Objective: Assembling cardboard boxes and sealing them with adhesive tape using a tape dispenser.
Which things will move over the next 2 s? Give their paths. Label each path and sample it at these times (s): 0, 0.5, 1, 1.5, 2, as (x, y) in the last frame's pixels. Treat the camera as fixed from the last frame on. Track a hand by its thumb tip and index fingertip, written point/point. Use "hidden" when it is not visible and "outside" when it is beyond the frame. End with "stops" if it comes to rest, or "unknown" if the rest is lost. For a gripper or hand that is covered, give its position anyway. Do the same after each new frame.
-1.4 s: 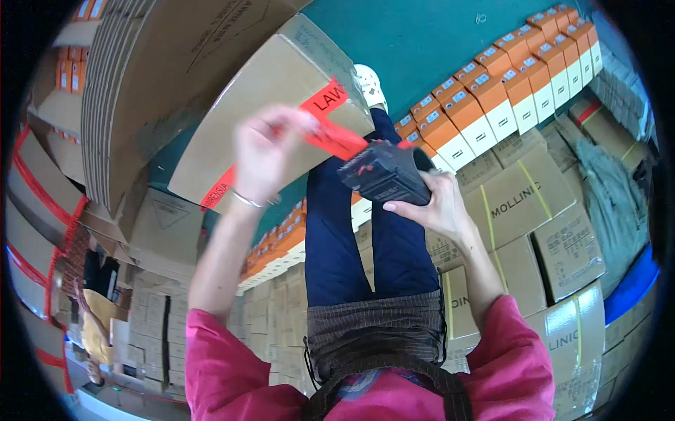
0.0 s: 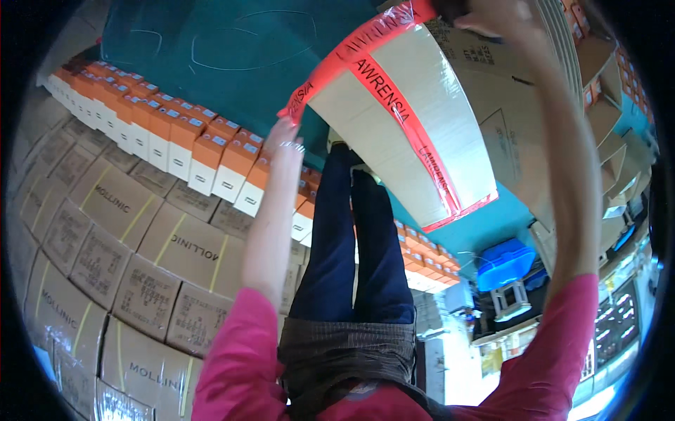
cardboard box with red tape: (401, 121) (426, 126) (490, 240) hidden hidden
black tape dispenser with red tape: (443, 8) (525, 195) (513, 287) (627, 303) (543, 182)
left hand: (292, 122)/(285, 117) (394, 85)/(370, 50) (102, 307)/(70, 283) unknown
right hand: (461, 24)/(490, 18) (517, 187)/(515, 201) (510, 298)/(506, 284) (622, 304)/(626, 286) (530, 197)/(544, 190)

